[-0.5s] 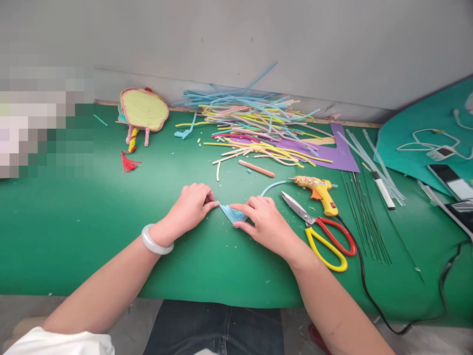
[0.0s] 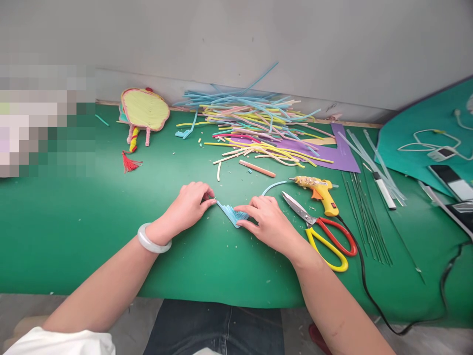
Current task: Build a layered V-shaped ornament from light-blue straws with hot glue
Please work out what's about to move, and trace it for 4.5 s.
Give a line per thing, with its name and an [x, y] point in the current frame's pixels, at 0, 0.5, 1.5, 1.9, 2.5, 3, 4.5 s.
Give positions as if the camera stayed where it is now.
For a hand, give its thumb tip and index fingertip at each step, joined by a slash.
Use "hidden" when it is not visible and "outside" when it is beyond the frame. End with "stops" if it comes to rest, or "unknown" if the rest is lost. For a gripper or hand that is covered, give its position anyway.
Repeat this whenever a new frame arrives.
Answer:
left hand: [216, 201]/[212, 201] [218, 204]/[213, 203] [217, 203]/[216, 202] [218, 203]/[216, 203] [218, 203]/[215, 202] [218, 203]/[215, 202] [243, 272]/[239, 221]
right hand: [238, 222]/[235, 211] [236, 223]/[232, 213] [236, 223]/[232, 213] [236, 223]/[232, 213] [236, 223]/[232, 213] [236, 224]/[232, 213] [243, 236]/[238, 218]

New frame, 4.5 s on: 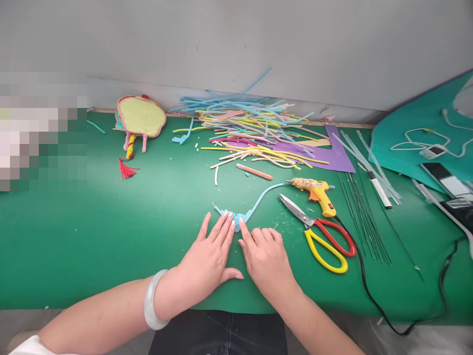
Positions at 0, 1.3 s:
right hand: [242, 241]/[237, 223] [253, 238]/[241, 221]

